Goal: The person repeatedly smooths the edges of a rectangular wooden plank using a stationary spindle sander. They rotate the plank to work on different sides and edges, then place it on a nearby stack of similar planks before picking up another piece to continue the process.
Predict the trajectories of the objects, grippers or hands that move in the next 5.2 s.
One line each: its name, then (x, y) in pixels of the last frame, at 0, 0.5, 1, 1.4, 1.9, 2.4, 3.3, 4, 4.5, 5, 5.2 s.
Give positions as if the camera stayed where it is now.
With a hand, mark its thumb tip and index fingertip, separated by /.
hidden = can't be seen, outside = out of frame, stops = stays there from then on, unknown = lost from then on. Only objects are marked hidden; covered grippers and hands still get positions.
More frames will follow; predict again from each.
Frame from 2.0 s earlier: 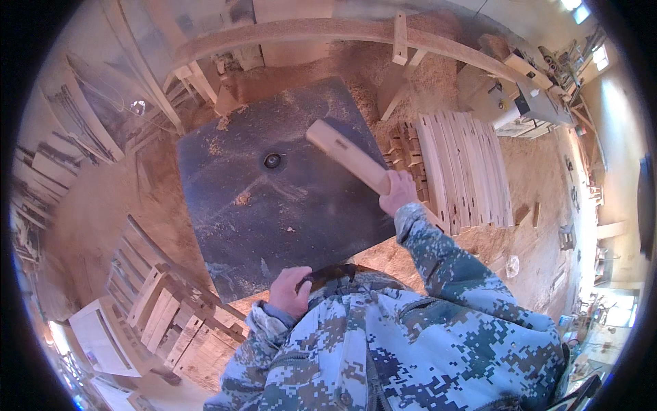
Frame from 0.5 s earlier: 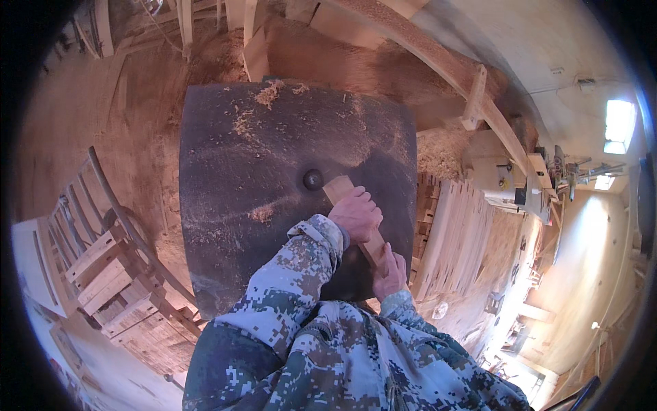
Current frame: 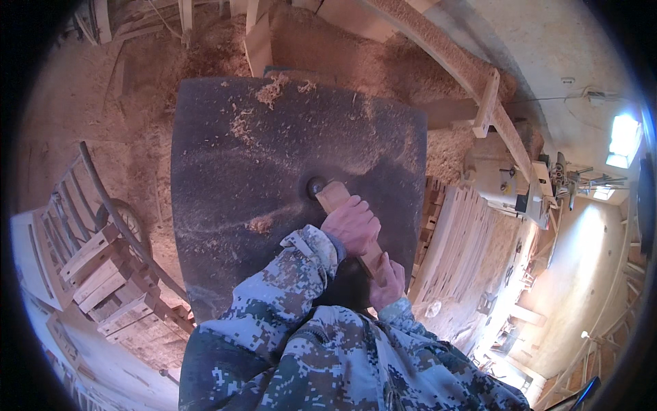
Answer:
light wooden plank with mortise slots: (359, 234) (367, 236) (360, 233) (358, 247) (364, 232) (351, 245) (361, 235) (380, 245) (342, 289) (368, 258) (361, 261)
left hand: (374, 231)/(367, 231) (385, 233)/(382, 228) (376, 228)/(367, 228) (380, 243)/(375, 237) (382, 226)/(371, 227) (367, 235)/(357, 236) (378, 232)/(371, 232) (377, 271)/(381, 260) (362, 310)/(379, 296) (375, 275)/(384, 261) (369, 259)/(371, 251)
right hand: (375, 279)/(384, 254) (379, 282)/(390, 252) (376, 274)/(385, 252) (374, 285)/(383, 257) (378, 273)/(391, 253) (367, 283)/(378, 262) (379, 276)/(389, 258) (385, 284)/(398, 263) (357, 298)/(359, 288) (375, 299)/(389, 285) (371, 299)/(388, 278)

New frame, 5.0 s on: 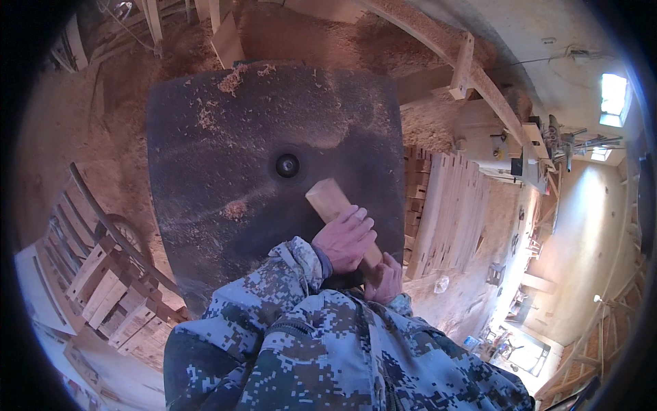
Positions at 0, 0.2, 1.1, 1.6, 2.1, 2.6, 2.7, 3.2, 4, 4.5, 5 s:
light wooden plank with mortise slots: (354, 233) (348, 238) (339, 226) (331, 258) (333, 263) (330, 252) (330, 252) (327, 239) (329, 221) (328, 217) (320, 217)
left hand: (361, 250)/(369, 233) (355, 234)/(355, 225) (340, 207)/(334, 209) (259, 253)/(251, 239) (244, 221)/(231, 209) (256, 201)/(243, 180) (258, 200)/(246, 177) (264, 183)/(247, 160) (240, 173)/(220, 163) (230, 175)/(212, 165) (231, 167)/(198, 165)
right hand: (370, 277)/(382, 260) (366, 277)/(380, 253) (363, 258)/(368, 231) (399, 279)/(404, 260) (393, 292)/(396, 276) (382, 304)/(387, 282) (381, 303)/(386, 282) (380, 297)/(384, 275) (395, 267)/(395, 243) (399, 259)/(398, 236) (391, 260)/(391, 236)

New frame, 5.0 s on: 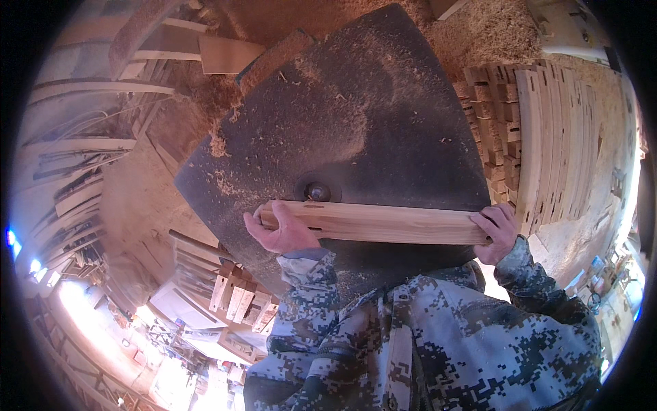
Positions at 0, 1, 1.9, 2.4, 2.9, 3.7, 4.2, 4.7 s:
light wooden plank with mortise slots: (378, 223) (368, 224) (338, 223) (326, 230) (316, 243) (310, 246) (277, 303) (310, 353)
left hand: (273, 206)/(248, 213) (264, 204)/(241, 209) (208, 221)/(193, 229) (201, 243)/(193, 253) (214, 273)/(212, 280) (227, 284)/(224, 289) (197, 372)/(161, 344) outside
right hand: (479, 241)/(475, 217) (499, 218)/(494, 202) (450, 202)/(446, 178) (415, 196)/(402, 170) (377, 199)/(348, 174) (368, 195)/(347, 172) (393, 222)/(375, 206) (372, 267)/(356, 248)

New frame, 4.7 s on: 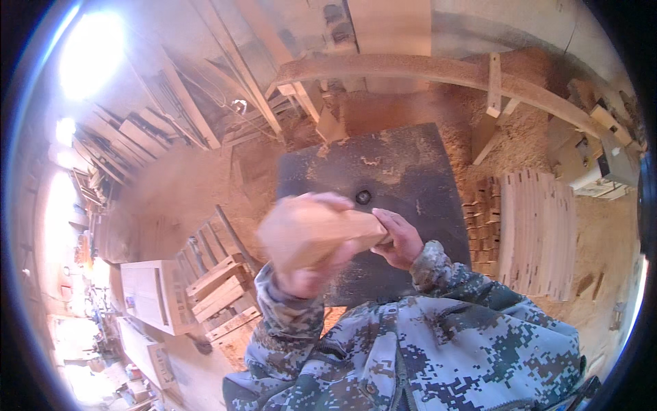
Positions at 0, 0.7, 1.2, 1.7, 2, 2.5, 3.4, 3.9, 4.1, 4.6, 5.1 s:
light wooden plank with mortise slots: (328, 230) (387, 251) (392, 248) (413, 242) (411, 233) (387, 203) (294, 223) (269, 240) (269, 240) (293, 245) (381, 295)
left hand: (359, 259)/(330, 189) (437, 280)/(443, 261) (317, 231)/(305, 224) (348, 226)/(337, 211) (348, 223)/(339, 203) (308, 202)/(294, 190) (223, 241)/(231, 239) (230, 248)/(247, 230) (231, 246)/(243, 223) (229, 258)/(250, 221) (328, 280)/(330, 242)
right hand: (375, 250)/(375, 213) (462, 277)/(462, 262) (456, 288)/(457, 267) (464, 315)/(471, 298) (457, 315)/(467, 297) (450, 258)/(456, 240) (337, 217)/(328, 194) (366, 256)/(357, 235) (380, 259)/(373, 240) (402, 287)/(399, 267) (448, 318)/(432, 318)

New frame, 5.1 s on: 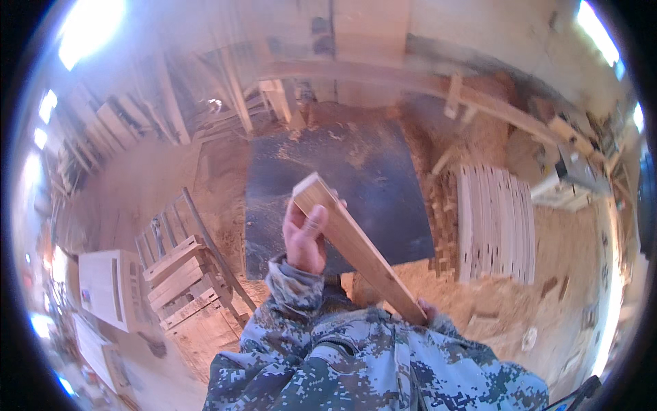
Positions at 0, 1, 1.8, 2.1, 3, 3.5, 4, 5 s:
light wooden plank with mortise slots: (359, 250) (382, 260) (499, 248) (513, 230) (508, 199) stops
light wooden plank with mortise slots: hidden hidden hidden hidden hidden (264, 331) (264, 330) (235, 350)
left hand: (317, 205)/(316, 183) (367, 219)/(380, 217) (404, 281)/(409, 254) (366, 273)/(356, 252) (334, 299)/(329, 287) (267, 321)/(268, 318) (254, 327)/(261, 327) (233, 343)/(232, 358)
right hand: (420, 300)/(403, 303) (422, 321)/(402, 312) (455, 282)/(469, 275) (482, 232)/(488, 242) (484, 259)/(479, 256) (518, 218)/(520, 210) (520, 248)/(522, 239) (484, 289)/(486, 278)

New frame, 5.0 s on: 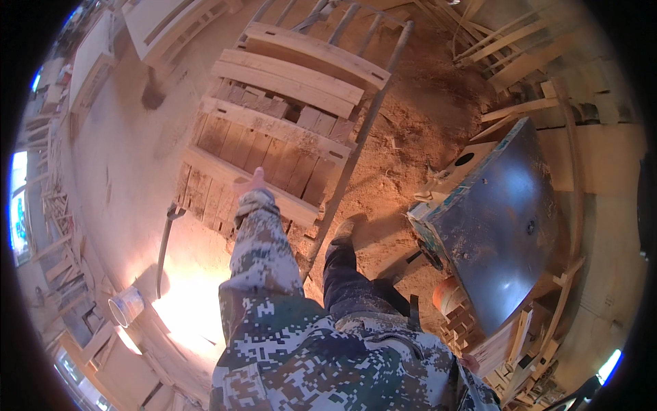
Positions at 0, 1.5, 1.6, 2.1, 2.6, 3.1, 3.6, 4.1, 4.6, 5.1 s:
light wooden plank with mortise slots: (249, 186) (459, 249) (467, 252) (496, 289) (464, 277) (491, 276) (491, 266) (491, 268) (487, 270) (472, 291)
left hand: (259, 179)/(235, 189) (439, 295)/(461, 249) (439, 294)/(454, 249) (332, 284)/(339, 263) (325, 278)/(322, 258) (314, 278)/(309, 256) (337, 287)/(333, 263) (368, 279)/(368, 258) (480, 275)/(495, 255) (466, 300)/(482, 303)
right hand: (459, 358)/(464, 353) (442, 295)/(470, 250) (444, 297)/(477, 264) (484, 296)/(499, 280) (449, 289)/(465, 269) (475, 288)/(498, 275) (468, 290)/(494, 273) (472, 294)/(492, 274) (461, 302)/(476, 292) (449, 323)/(455, 307)

